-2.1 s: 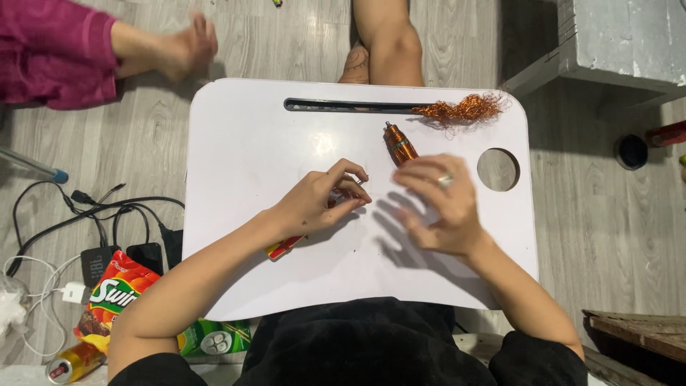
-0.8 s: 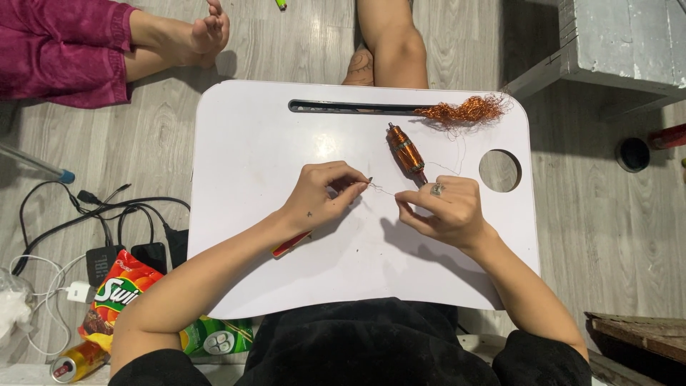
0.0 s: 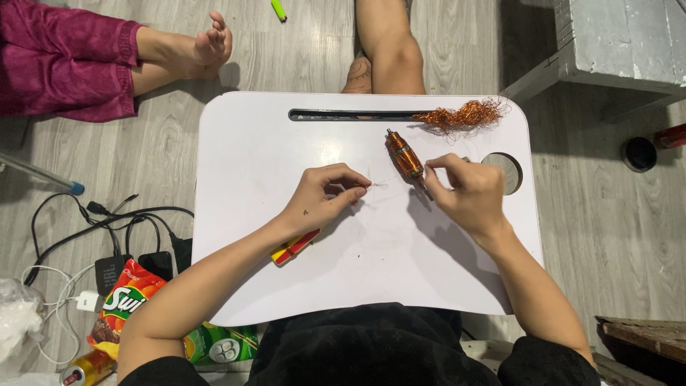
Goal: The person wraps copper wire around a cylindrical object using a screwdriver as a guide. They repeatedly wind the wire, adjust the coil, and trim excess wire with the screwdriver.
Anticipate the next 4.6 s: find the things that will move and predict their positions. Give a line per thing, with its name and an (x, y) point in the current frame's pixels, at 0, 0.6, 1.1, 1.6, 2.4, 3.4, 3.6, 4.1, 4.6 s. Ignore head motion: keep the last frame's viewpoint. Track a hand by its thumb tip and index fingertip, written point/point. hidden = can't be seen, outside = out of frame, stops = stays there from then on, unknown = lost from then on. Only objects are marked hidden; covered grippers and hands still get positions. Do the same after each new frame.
thin copper wire with small coil: (373, 186) (368, 179) (374, 191) (370, 184) (373, 195) (348, 166) (358, 172) (369, 195) (359, 184)
left hand: (364, 190)/(369, 186) (355, 184)/(366, 179) (358, 189)/(370, 186) (361, 187)/(363, 185) (366, 194)/(369, 192) (343, 168)/(346, 164) (350, 178)/(355, 173) (361, 196)/(368, 194) (353, 180)/(361, 177)
right hand: (428, 167)/(431, 170) (428, 171)/(429, 172) (421, 172)/(421, 173) (422, 179)/(423, 181) (414, 176)/(416, 175) (408, 180)/(410, 182) (420, 173)/(423, 173) (406, 179)/(406, 178) (420, 175)/(419, 174)

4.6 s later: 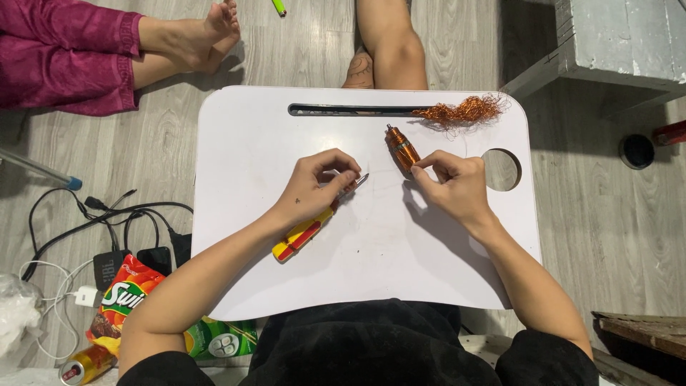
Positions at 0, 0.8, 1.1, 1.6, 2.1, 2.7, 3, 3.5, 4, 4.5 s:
thin copper wire with small coil: (358, 178) (354, 180) (364, 178) (359, 184) (362, 190) (372, 193) (373, 187) (368, 193) (367, 196) (363, 198)
yellow and red screwdriver: (312, 227) (312, 227) (312, 227) (311, 230) (304, 237) (307, 239) (306, 238) (303, 238) (313, 229) (313, 229)
left hand: (352, 174)/(360, 171) (363, 191)/(362, 163) (358, 187)/(362, 174) (349, 179)/(360, 180) (352, 183)/(364, 190) (367, 190)/(369, 186) (362, 184)/(361, 183) (367, 188)/(366, 185) (366, 196)/(367, 189) (363, 192)/(361, 186)
right hand: (419, 169)/(419, 168) (422, 167)/(421, 165) (424, 165)/(425, 167) (430, 167)/(420, 157) (388, 193)/(384, 187) (394, 195)/(395, 195) (403, 194)/(400, 195) (394, 186)/(389, 184) (372, 190)/(371, 188) (363, 196)/(366, 194)

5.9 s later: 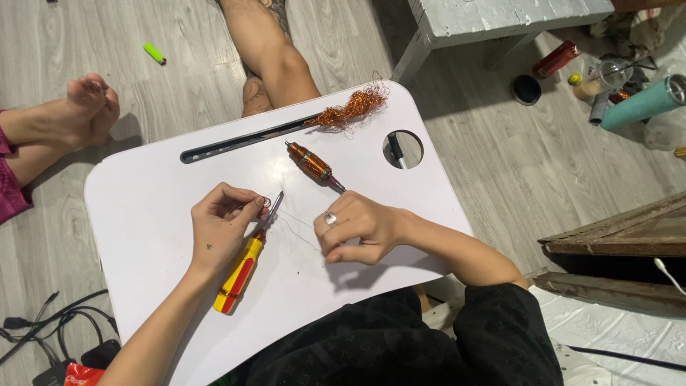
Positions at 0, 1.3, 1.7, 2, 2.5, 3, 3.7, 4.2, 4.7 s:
left hand: (262, 203)/(257, 201) (261, 200)/(260, 201) (255, 197)/(253, 200) (252, 196)/(249, 198) (253, 196)/(248, 199) (249, 190)/(261, 179) (273, 203)/(275, 196) (270, 199)/(271, 200) (275, 202)/(275, 196)
right hand: (320, 260)/(332, 263) (331, 222)/(329, 242) (380, 191)/(388, 201) (378, 192)/(374, 198) (444, 199)/(442, 208) (379, 188)/(354, 191) (502, 118)/(487, 141) (471, 68)/(460, 56) (367, 154)/(387, 188)

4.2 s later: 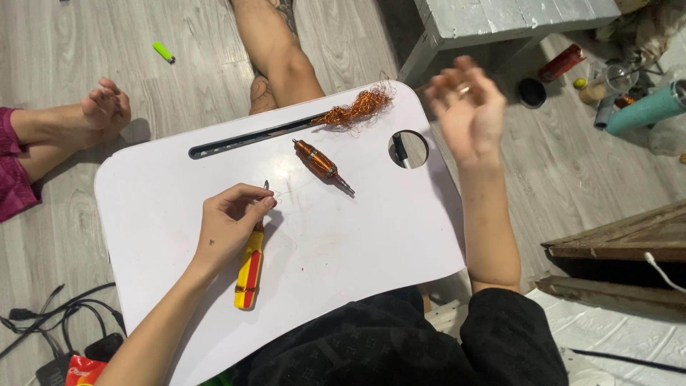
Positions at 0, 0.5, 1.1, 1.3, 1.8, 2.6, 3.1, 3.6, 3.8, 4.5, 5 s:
thin copper wire with small coil: (273, 198) (279, 200) (288, 212) (292, 212) (304, 200) (293, 208) (291, 217) (293, 223) (293, 224) (296, 227) (285, 214)
yellow and red screwdriver: (253, 254) (253, 254) (253, 254) (253, 254) (249, 259) (236, 258) (207, 274) stops
left hand: (273, 200)/(274, 201) (277, 203)/(277, 197) (280, 211)/(287, 205) (277, 209)/(283, 203) (269, 202)/(278, 201) (280, 218)/(264, 192) (293, 222)/(295, 208) (298, 226)/(298, 213) (299, 227)/(297, 214) (300, 234)/(300, 218) (287, 219)/(288, 206)
right hand: (473, 73)/(463, 62) (369, 156)/(388, 191) (307, 209)/(298, 207) (311, 206)/(307, 205) (328, 189)/(320, 190) (323, 197)/(317, 198) (315, 204)/(311, 208) (302, 216)/(310, 219) (297, 218)/(311, 223) (299, 221)/(302, 224) (309, 235)/(309, 234)

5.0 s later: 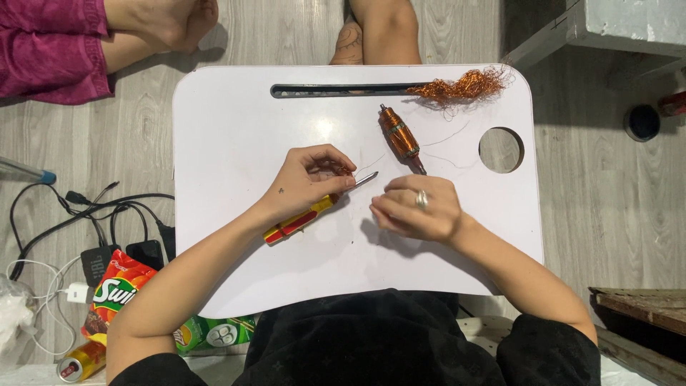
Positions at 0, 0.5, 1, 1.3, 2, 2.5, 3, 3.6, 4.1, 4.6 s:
left hand: (351, 182)/(355, 169) (359, 191)/(361, 176) (360, 191)/(362, 177) (359, 190)/(360, 174) (356, 181)/(355, 168) (360, 182)/(359, 169) (362, 191)/(362, 179) (356, 179)/(354, 165) stops
right hand: (374, 206)/(375, 206) (365, 197)/(364, 189) (379, 194)/(381, 195) (381, 181)/(378, 180) (390, 176)/(389, 166) (411, 179)/(412, 156) (402, 173)/(392, 155) (400, 166)/(404, 151) (386, 173)/(396, 173) (367, 186)/(372, 172)

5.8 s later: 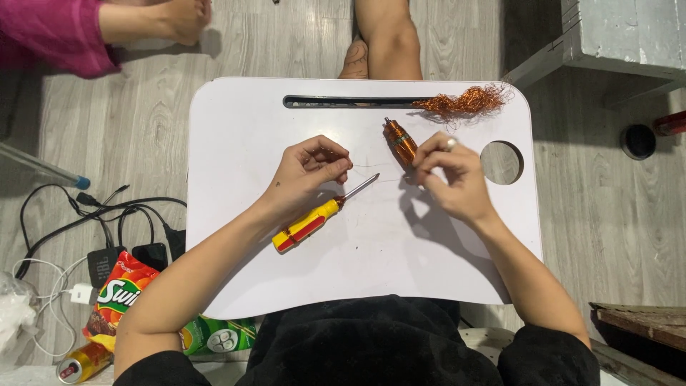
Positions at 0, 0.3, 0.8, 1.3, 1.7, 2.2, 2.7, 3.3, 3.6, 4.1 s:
thin copper wire with small coil: (350, 164) (349, 168) (352, 171) (352, 170) (351, 167) (353, 170) (355, 175) (362, 182) stops
left hand: (348, 167)/(351, 157) (348, 166)/(349, 159) (353, 173)/(355, 167) (351, 170)/(352, 163) (351, 170)/(352, 163) (353, 172)/(354, 165) (356, 176)/(356, 170) (359, 183)/(360, 176) (360, 184)/(362, 177) (355, 186)/(357, 178)
right hand: (422, 176)/(416, 180) (452, 190)/(447, 206) (480, 229)/(474, 229) (464, 182)/(454, 198) (473, 164)/(487, 111) (385, 194)/(377, 170) (386, 198)/(381, 194) (394, 183)/(392, 179) (391, 179)/(395, 176) (459, 133)/(460, 135)

